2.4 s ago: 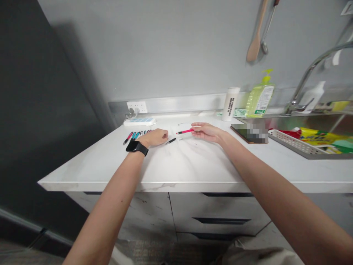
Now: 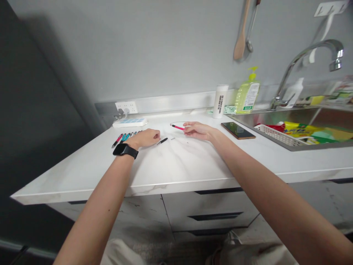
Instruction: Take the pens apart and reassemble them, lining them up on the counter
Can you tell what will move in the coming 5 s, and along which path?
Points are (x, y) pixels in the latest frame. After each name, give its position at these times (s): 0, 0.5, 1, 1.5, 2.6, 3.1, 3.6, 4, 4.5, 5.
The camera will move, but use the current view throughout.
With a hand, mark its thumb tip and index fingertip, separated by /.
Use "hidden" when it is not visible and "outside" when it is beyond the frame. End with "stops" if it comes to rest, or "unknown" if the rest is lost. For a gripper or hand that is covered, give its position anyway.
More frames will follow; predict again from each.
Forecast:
red pen barrel: (178, 127) (179, 131) (183, 136) (193, 132) (184, 131) (180, 134) (177, 136) (179, 132) (179, 132) (181, 128)
black pen grip section: (163, 141) (163, 141) (163, 141) (163, 141) (164, 138) (164, 138) (166, 139) (166, 138) (167, 137) (167, 134)
small metal pen spring: (173, 138) (173, 138) (173, 138) (173, 138) (173, 138) (173, 138) (172, 138) (173, 136) (172, 134) (173, 131)
left hand: (158, 139)/(158, 141) (160, 135)/(159, 138) (158, 140)/(154, 138) (159, 139)/(153, 139) (167, 139)/(163, 140) (166, 140)/(165, 140) (168, 140)/(166, 140) (167, 140)/(167, 139) (167, 138)/(168, 137) (168, 135)/(166, 133)
right hand: (185, 134)/(184, 125) (185, 135)/(185, 127) (184, 129)/(184, 126) (182, 127)/(186, 126) (189, 136)/(184, 134) (178, 136)/(175, 135) (175, 138)/(173, 138) (176, 134)/(174, 136) (176, 133)/(173, 135) (176, 131)/(174, 132)

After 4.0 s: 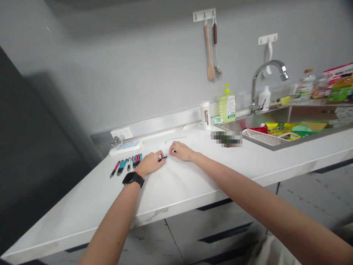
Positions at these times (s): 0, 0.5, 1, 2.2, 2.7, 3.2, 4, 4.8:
red pen barrel: (174, 150) (174, 150) (175, 147) (178, 151) (179, 151) (177, 152) (177, 145) (177, 144)
left hand: (164, 160)/(164, 159) (164, 158)/(164, 156) (164, 155)/(162, 153) (168, 158)/(166, 160) (134, 139)/(132, 151) (146, 145)/(135, 152) (161, 157)/(149, 158) (162, 151)/(158, 151)
right hand: (171, 153)/(170, 155) (171, 151)/(169, 154) (171, 150)/(169, 152) (179, 153)/(179, 152) (180, 152)/(179, 150) (177, 152)/(173, 153) (179, 146)/(176, 144) (174, 147)/(175, 149)

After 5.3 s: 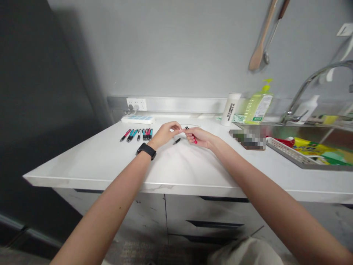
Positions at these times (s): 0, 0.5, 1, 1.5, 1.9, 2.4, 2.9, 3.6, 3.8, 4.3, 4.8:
red pen barrel: (192, 136) (192, 126) (187, 128) (184, 131) (185, 132) (195, 131) (194, 136) (195, 139) stops
black pen grip section: (177, 141) (177, 141) (177, 141) (177, 141) (177, 141) (178, 140) (180, 134) stops
left hand: (184, 131)/(181, 131) (183, 132)/(181, 131) (181, 128)/(178, 128) (178, 123)/(178, 123) (179, 124)/(179, 124) (180, 140)/(174, 142) (179, 138)/(177, 141) (179, 140)/(178, 140) (179, 140)/(177, 140) (178, 140)/(177, 139) (179, 143)/(178, 140)
right hand: (182, 132)/(187, 133) (193, 120)/(192, 124) (189, 124)/(189, 127) (182, 132)/(179, 133) (182, 132)/(179, 133) (193, 132)/(191, 129) (190, 139)/(191, 137) (192, 129)/(191, 126) (193, 128)/(193, 124) (193, 125)/(195, 121) (193, 126)/(197, 119)

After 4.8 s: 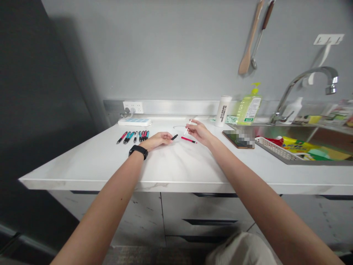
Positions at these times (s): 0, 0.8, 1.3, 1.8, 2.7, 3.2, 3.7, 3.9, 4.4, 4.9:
red pen barrel: (189, 140) (189, 140) (189, 140) (189, 140) (189, 140) (188, 140) (186, 139) (187, 136) (188, 126) (190, 127)
thin white pen refill: (188, 127) (183, 130) (186, 128) (182, 128) (179, 128) (176, 129) (176, 129) (175, 129) (176, 127) (179, 129)
right hand: (187, 128)/(191, 121) (186, 125)/(188, 120) (188, 126)/(191, 119) (179, 129)/(183, 121) (181, 128)/(181, 123) (176, 132)/(175, 121) (188, 142)/(184, 138) (187, 139)/(184, 136) (190, 126)/(191, 124) (192, 124)/(195, 122)

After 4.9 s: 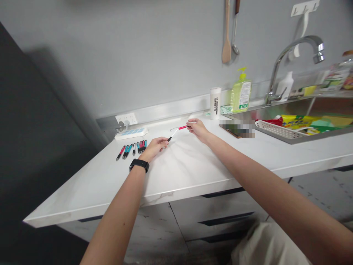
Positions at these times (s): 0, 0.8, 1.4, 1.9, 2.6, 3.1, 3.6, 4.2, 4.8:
red pen barrel: (185, 127) (182, 129) (182, 128) (181, 127) (178, 125) (181, 127) (184, 130) (180, 129) (182, 132)
black pen grip section: (169, 139) (175, 139) (176, 139) (175, 137) (174, 137) (175, 137) (177, 138) (175, 138) (185, 141)
left hand: (170, 143)/(170, 142) (176, 145)/(173, 142) (177, 144)/(176, 143) (175, 141)/(174, 141) (175, 141)/(173, 140) (176, 142)/(172, 139) (176, 142)/(171, 139) (176, 142)/(173, 140) (167, 136)/(166, 144)
right hand: (187, 124)/(189, 121) (182, 126)/(184, 121) (180, 126)/(184, 121) (178, 126)/(181, 122) (178, 127)/(180, 124) (179, 127)/(179, 127) (179, 126)/(182, 127) (176, 126)/(178, 126) (177, 125)/(181, 121)

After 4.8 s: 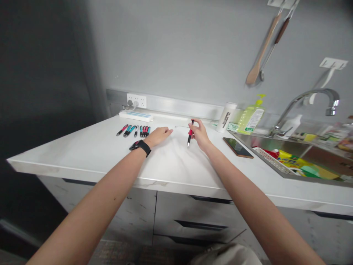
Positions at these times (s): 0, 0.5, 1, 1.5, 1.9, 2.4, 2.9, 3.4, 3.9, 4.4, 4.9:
red pen barrel: (191, 130) (190, 132) (191, 133) (185, 134) (193, 132) (188, 138) (191, 141) (192, 143) (189, 143) (191, 142) (199, 145)
black pen grip section: (189, 141) (190, 141) (192, 142) (174, 140) (177, 141) (180, 142) (187, 148) (187, 144) (183, 147) (185, 140) (208, 152)
left hand: (173, 130)/(170, 137) (174, 137)/(169, 142) (173, 139)/(168, 142) (169, 140)/(167, 142) stops
right hand: (188, 123)/(191, 121) (186, 125)/(188, 123) (186, 126)/(189, 124) (189, 130)/(191, 131) (190, 131)/(190, 130) (192, 138)/(187, 130) (191, 140)/(186, 132) (193, 144)/(185, 133) (191, 142)/(185, 135) (191, 140)/(185, 134) (195, 142)/(185, 132)

